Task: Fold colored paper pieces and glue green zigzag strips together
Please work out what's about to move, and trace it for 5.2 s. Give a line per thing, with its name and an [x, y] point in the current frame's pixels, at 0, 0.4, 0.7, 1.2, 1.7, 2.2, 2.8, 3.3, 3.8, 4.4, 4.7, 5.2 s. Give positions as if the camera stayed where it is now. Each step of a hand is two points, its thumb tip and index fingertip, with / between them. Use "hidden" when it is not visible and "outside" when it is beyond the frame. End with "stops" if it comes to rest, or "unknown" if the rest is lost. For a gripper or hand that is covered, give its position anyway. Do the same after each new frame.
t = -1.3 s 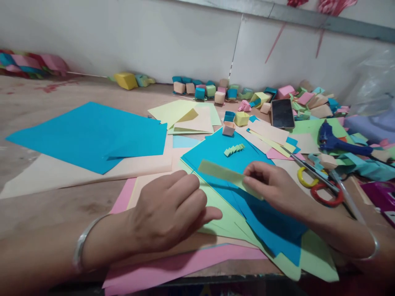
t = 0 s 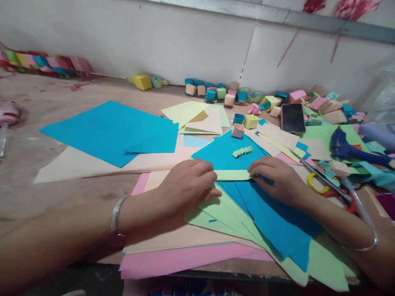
light green paper strip: [231, 175] [231, 175] [230, 176] [229, 181] [232, 194] [232, 199] [232, 202] stops
left hand: [220, 190]/[212, 188] [215, 179]/[219, 173] [216, 181]/[218, 172] [209, 180]/[218, 172] [217, 187]/[217, 191] [208, 199]/[216, 201] [210, 198]/[213, 203] [213, 201]/[217, 201] [218, 204]/[228, 197] [219, 205]/[229, 199] [218, 204]/[229, 199] [218, 204]/[224, 200]
right hand: [256, 175]/[252, 181] [255, 182]/[251, 181] [252, 181]/[248, 176] [253, 182]/[251, 183] [249, 196]/[253, 197] [252, 194]/[251, 202] [253, 197]/[253, 202] [248, 203]/[247, 203] [248, 206]/[240, 198] [279, 210]/[276, 222] [273, 199]/[258, 190] [259, 211]/[253, 200]

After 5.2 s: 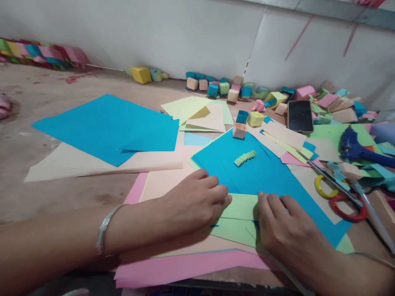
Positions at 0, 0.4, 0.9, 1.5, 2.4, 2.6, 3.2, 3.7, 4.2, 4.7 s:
light green paper strip: [237, 206] [236, 207] [233, 207] [227, 206] [231, 191] stops
left hand: [220, 207]/[227, 203] [219, 207]/[227, 203] [215, 207]/[211, 209] [198, 193]/[199, 200] [225, 209]/[212, 204] [220, 199]/[212, 203] [214, 194]/[209, 201] [220, 190]/[206, 194] [221, 191]/[205, 193] [218, 187]/[204, 193]
right hand: [264, 216]/[257, 203] [262, 214]/[243, 199] [257, 212]/[244, 205] [260, 215]/[248, 206] [245, 206]/[247, 204] [243, 207]/[247, 205] [245, 195]/[260, 201] [248, 193]/[261, 200] stops

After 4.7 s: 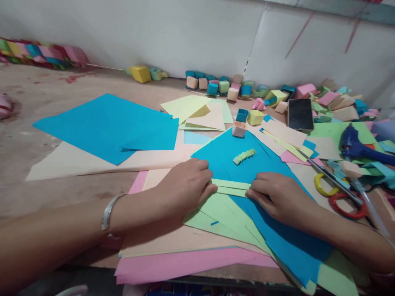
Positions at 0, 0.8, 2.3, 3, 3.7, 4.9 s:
light green paper strip: [231, 187] [233, 188] [232, 188] [235, 187] [234, 182] [232, 199]
left hand: [217, 186]/[203, 191] [211, 204]/[223, 199] [191, 194]/[191, 207] [206, 195]/[211, 197] [205, 200]/[215, 188] [225, 203]/[215, 203]
right hand: [248, 191]/[259, 201] [256, 202]/[245, 199] [261, 215]/[259, 221] [256, 197]/[255, 205] [253, 182]/[251, 187] [243, 201]/[240, 202]

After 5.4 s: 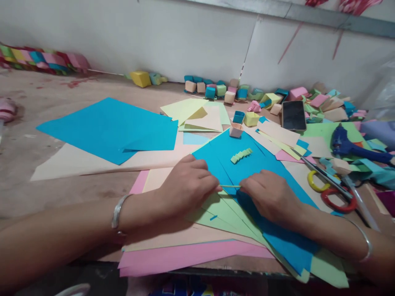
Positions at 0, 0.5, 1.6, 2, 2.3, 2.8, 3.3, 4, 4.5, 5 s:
light green paper strip: [230, 187] [229, 165] [234, 227] [235, 205] [228, 196] [229, 196] [230, 182] [234, 187] stops
left hand: [222, 190]/[211, 195] [207, 162]/[211, 166] [226, 172]/[217, 176] [233, 191]/[224, 194] [231, 191]/[226, 191] [226, 197]/[236, 190] [215, 181]/[224, 179] [214, 186]/[226, 185] [215, 186]/[226, 186] [217, 188]/[227, 191]
right hand: [247, 187]/[246, 195] [250, 170]/[248, 173] [247, 248]/[237, 245] [243, 214]/[239, 222] [238, 201]/[237, 199] [238, 199]/[233, 192] [249, 195]/[244, 191] [243, 196]/[245, 197] [247, 192]/[246, 197] [248, 189]/[251, 193]

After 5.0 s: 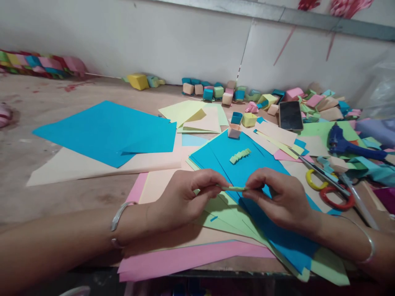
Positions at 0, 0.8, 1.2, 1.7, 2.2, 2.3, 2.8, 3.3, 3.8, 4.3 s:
light green paper strip: [234, 189] [230, 197] [232, 206] [234, 194] [233, 197] [233, 197] [234, 193] [234, 194] [234, 200] [236, 199]
left hand: [217, 189]/[227, 191] [214, 201]/[218, 202] [226, 203]/[227, 208] [227, 203]/[230, 205] [223, 208]/[230, 210] [223, 208]/[230, 212] [225, 203]/[233, 205] [227, 202]/[227, 210] [229, 210]/[224, 222] [231, 213]/[233, 222]
right hand: [248, 189]/[251, 194] [240, 199]/[233, 202] [242, 206]/[240, 216] [238, 194]/[238, 200] [240, 195]/[240, 200] [242, 194]/[242, 200] [239, 193]/[239, 197] [239, 193]/[239, 200] [242, 195]/[246, 209] [242, 196]/[249, 212]

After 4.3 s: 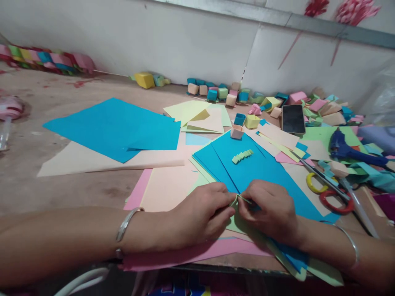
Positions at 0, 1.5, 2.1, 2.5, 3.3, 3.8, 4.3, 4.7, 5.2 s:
light green paper strip: [237, 197] [235, 191] [233, 193] [235, 194] [230, 193] [238, 196] [235, 198] [241, 192] [245, 188]
left hand: [231, 210]/[233, 219] [232, 193]/[228, 211] [228, 199]/[237, 201] [224, 198]/[232, 196] [228, 197]/[235, 199] [232, 209]/[232, 216] [232, 206]/[222, 214] [229, 198]/[228, 211] [232, 195]/[233, 206]
right hand: [243, 195]/[249, 210] [246, 203]/[236, 183] [242, 194]/[238, 194] [237, 200]/[237, 193] [243, 194]/[244, 201] [246, 193]/[246, 200] [243, 196]/[244, 205] [248, 192]/[247, 198] [249, 194]/[245, 196]

